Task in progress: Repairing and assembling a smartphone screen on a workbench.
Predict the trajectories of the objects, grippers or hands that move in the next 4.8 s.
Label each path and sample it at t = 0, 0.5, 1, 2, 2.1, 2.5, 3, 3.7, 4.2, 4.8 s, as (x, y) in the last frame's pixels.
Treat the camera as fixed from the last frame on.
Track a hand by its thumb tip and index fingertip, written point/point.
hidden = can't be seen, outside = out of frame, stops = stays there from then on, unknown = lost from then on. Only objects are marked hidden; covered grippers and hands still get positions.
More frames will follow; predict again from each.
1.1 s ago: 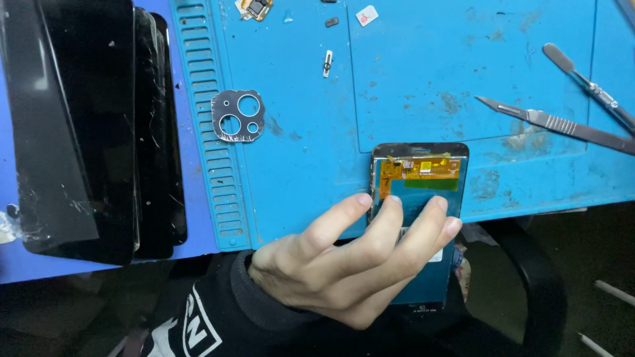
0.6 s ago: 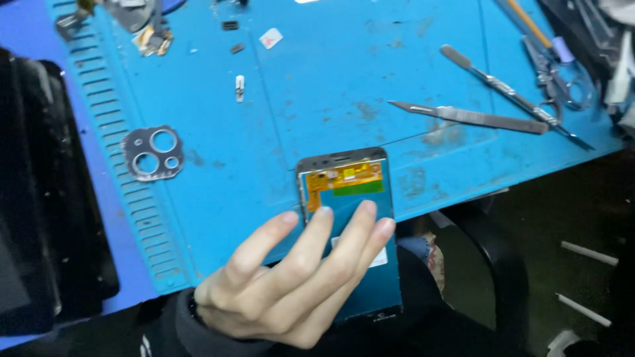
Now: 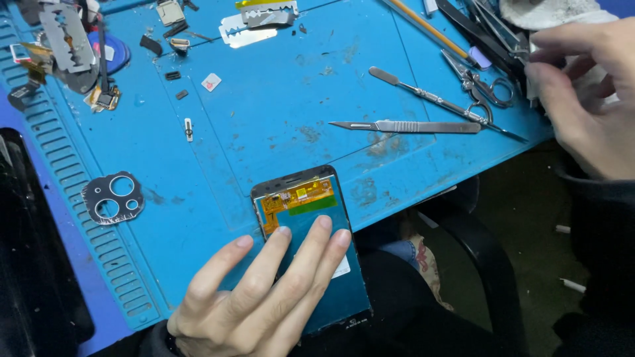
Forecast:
smartphone with teal-backed screen panel and orange flex cable: (311, 248) (302, 257) (292, 245) (296, 236) (292, 238) (292, 238) (290, 244) (291, 244) (289, 245) (285, 243)
black tweezers: (481, 42) hidden hidden (383, 172) (377, 171) (381, 162) (369, 168) (362, 160) (360, 158) (358, 155)
left hand: (326, 276)/(338, 238) (316, 268)/(322, 237) (301, 263)/(310, 228) (296, 262)/(297, 239) (292, 263)/(294, 240) (294, 264)/(292, 243) (299, 256)/(291, 242) (296, 257)/(291, 236) (299, 260)/(298, 232) (291, 259)/(296, 229)

